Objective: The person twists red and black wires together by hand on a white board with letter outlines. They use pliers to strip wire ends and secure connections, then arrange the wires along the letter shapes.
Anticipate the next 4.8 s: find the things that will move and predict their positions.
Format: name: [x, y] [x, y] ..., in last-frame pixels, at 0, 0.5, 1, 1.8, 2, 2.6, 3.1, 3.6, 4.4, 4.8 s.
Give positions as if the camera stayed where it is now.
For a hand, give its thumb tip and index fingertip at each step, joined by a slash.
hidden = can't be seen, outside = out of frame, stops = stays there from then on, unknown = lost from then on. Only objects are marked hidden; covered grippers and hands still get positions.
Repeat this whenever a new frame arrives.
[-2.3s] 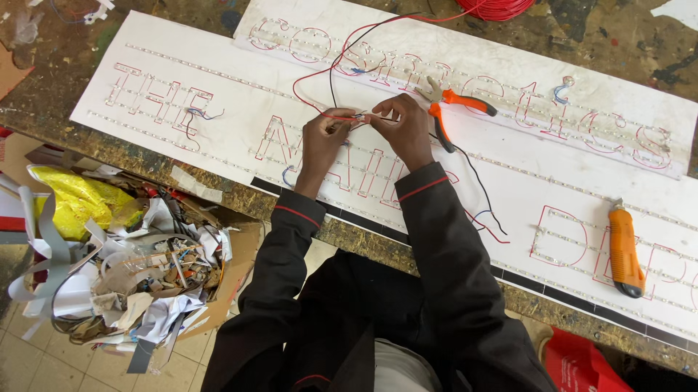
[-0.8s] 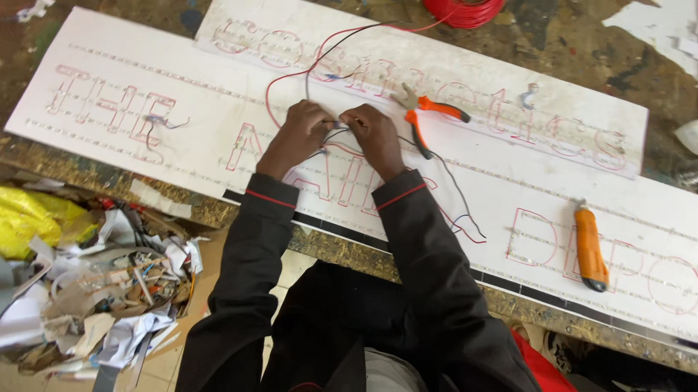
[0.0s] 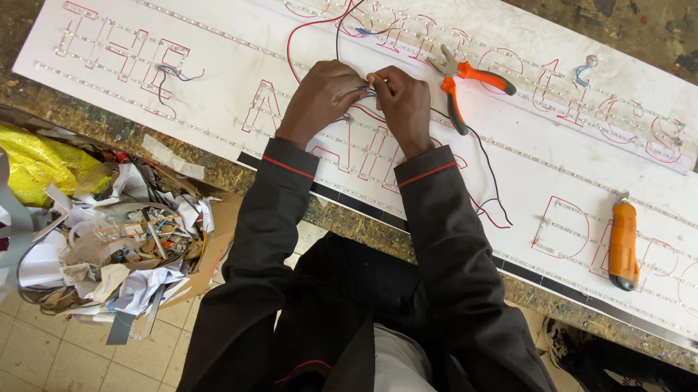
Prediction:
left hand: [371, 94]/[368, 91] [366, 92]/[368, 90] [361, 86]/[369, 93] [361, 84]/[361, 96] [366, 92]/[364, 92] [367, 89]/[371, 90] [365, 85]/[369, 95] [370, 84]/[372, 95] [367, 89]/[371, 93] [363, 89]/[365, 89]
right hand: [372, 75]/[372, 88] [372, 76]/[370, 89] [371, 83]/[378, 88] [368, 86]/[365, 93] [369, 75]/[374, 87] [375, 71]/[374, 80] [385, 96]/[376, 84] [364, 94]/[367, 90] [376, 80]/[381, 80] [375, 85]/[369, 86]

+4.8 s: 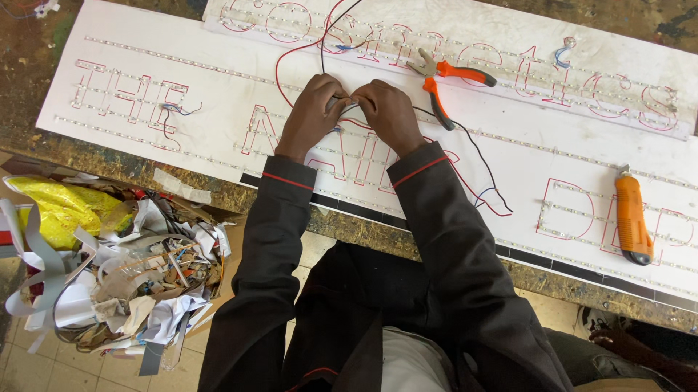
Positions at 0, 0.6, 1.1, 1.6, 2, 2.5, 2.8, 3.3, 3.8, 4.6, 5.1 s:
red wire: [350, 120] [350, 120] [350, 120] [350, 120] [350, 120] [350, 120] [350, 120] [350, 120] [330, 116] [342, 105] [338, 106]
left hand: [346, 99]/[347, 99] [349, 94]/[352, 95] [352, 98]/[354, 100] [349, 103]/[354, 103] [351, 101]/[354, 103] [346, 97]/[349, 104] [345, 100]/[350, 103] [251, 82]/[273, 96] [322, 128]/[324, 124] [345, 114]/[344, 112] [342, 115]/[331, 109]
right hand: [357, 94]/[351, 96] [368, 105]/[356, 88] [356, 98]/[358, 100] [358, 100]/[358, 107] [362, 96]/[358, 92] [352, 95]/[347, 93] [354, 94]/[347, 91] [356, 95]/[354, 92] [343, 114]/[343, 108] [348, 100]/[341, 97] [344, 100]/[338, 93]

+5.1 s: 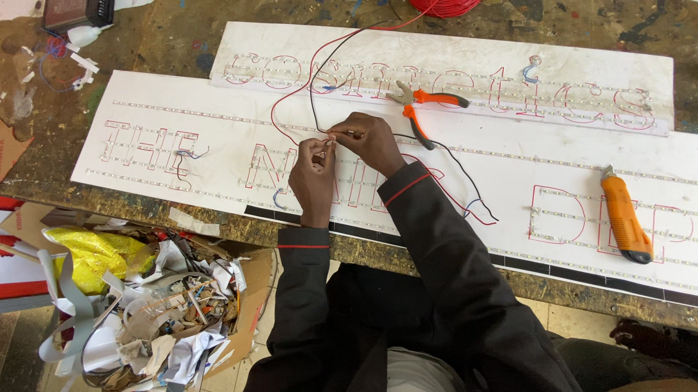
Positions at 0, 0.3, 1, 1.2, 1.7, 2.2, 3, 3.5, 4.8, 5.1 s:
left hand: [331, 147]/[321, 143] [320, 144]/[325, 135] [336, 141]/[333, 140] [334, 145]/[333, 144] [333, 143]/[336, 140] [332, 145]/[339, 141] [333, 143]/[337, 141] stops
right hand: [332, 134]/[326, 128] [331, 132]/[325, 128] [337, 134]/[331, 128] [336, 133]/[332, 128] [339, 136]/[336, 138] [336, 129]/[338, 131] [337, 133]/[343, 137] [336, 126]/[345, 123] [338, 139]/[342, 143] [332, 138]/[333, 136]

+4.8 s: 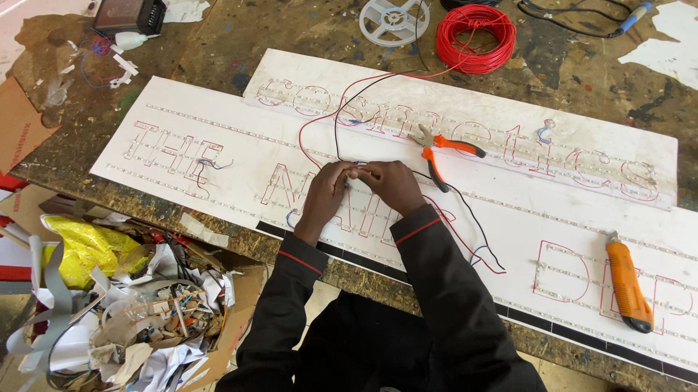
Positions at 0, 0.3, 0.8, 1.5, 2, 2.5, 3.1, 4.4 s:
left hand: [345, 170]/[356, 166] [348, 169]/[355, 167] [353, 173]/[355, 173] [352, 172]/[358, 170] [348, 172]/[348, 165] [352, 175]/[355, 172] [334, 162]/[334, 170] [343, 174]/[343, 174]
right hand: [358, 170]/[360, 173] [353, 168]/[354, 166] [360, 168]/[361, 174] [361, 167]/[355, 163] [357, 170]/[354, 168] [364, 177]/[357, 178] [357, 166]/[356, 157] [354, 171]/[353, 166]

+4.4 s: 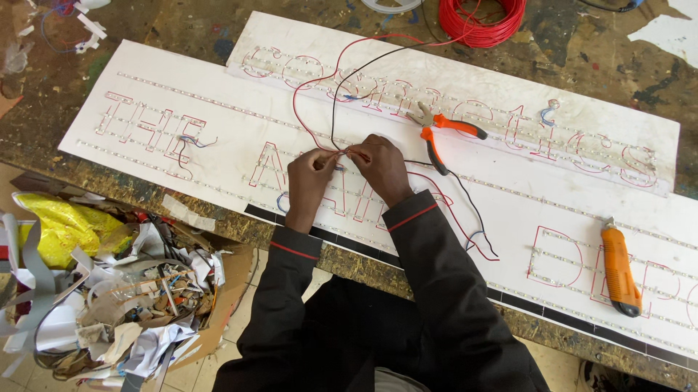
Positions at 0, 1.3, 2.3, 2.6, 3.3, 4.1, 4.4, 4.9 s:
orange-handled pliers: [434, 127] [434, 127] [439, 106] [378, 131] [372, 95] [375, 128] [373, 112] [364, 108]
left hand: [337, 156]/[338, 155] [336, 105]/[339, 104] [328, 99]/[340, 99] [335, 105]/[345, 106] [335, 108]/[347, 108] [339, 110]/[337, 101] [341, 110]/[337, 100] [340, 112]/[331, 94]
right hand: [349, 152]/[348, 146] [345, 147]/[347, 151] [441, 107]/[447, 101] [372, 145]/[369, 140] [351, 107]/[362, 104] [373, 138]/[372, 139] [378, 128]/[381, 119] [365, 120]/[372, 114]

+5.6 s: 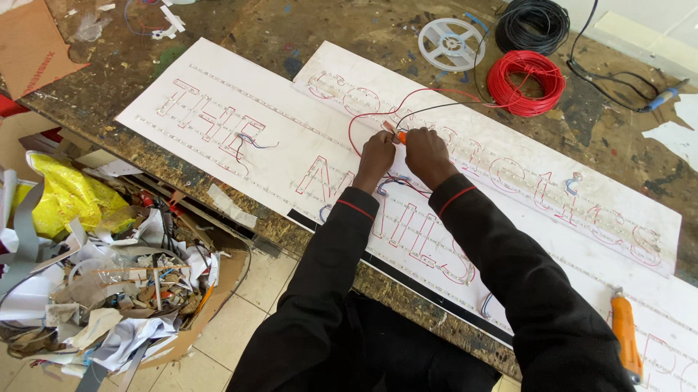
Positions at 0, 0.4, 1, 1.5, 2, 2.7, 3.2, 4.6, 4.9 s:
orange-handled pliers: [404, 137] [407, 137] [413, 130] [416, 125] [456, 161] [480, 163] stops
black wire: [390, 169] [395, 166] [401, 165] [407, 165] [391, 170] [391, 162] [394, 165] [400, 167] [401, 167]
left hand: [389, 141]/[401, 143] [393, 134]/[399, 142] [401, 131]/[407, 140] [407, 131]/[409, 142] [393, 139]/[404, 140] [394, 132]/[404, 123] [394, 126]/[404, 118] [403, 126]/[406, 127] [406, 127]/[403, 134]
right hand: [413, 152]/[416, 142] [415, 149]/[422, 137] [425, 138]/[426, 137] [421, 135]/[426, 136] [441, 161]/[464, 161] [412, 127]/[408, 123] [409, 114]/[405, 110] [405, 117]/[405, 114] [403, 117]/[405, 113]

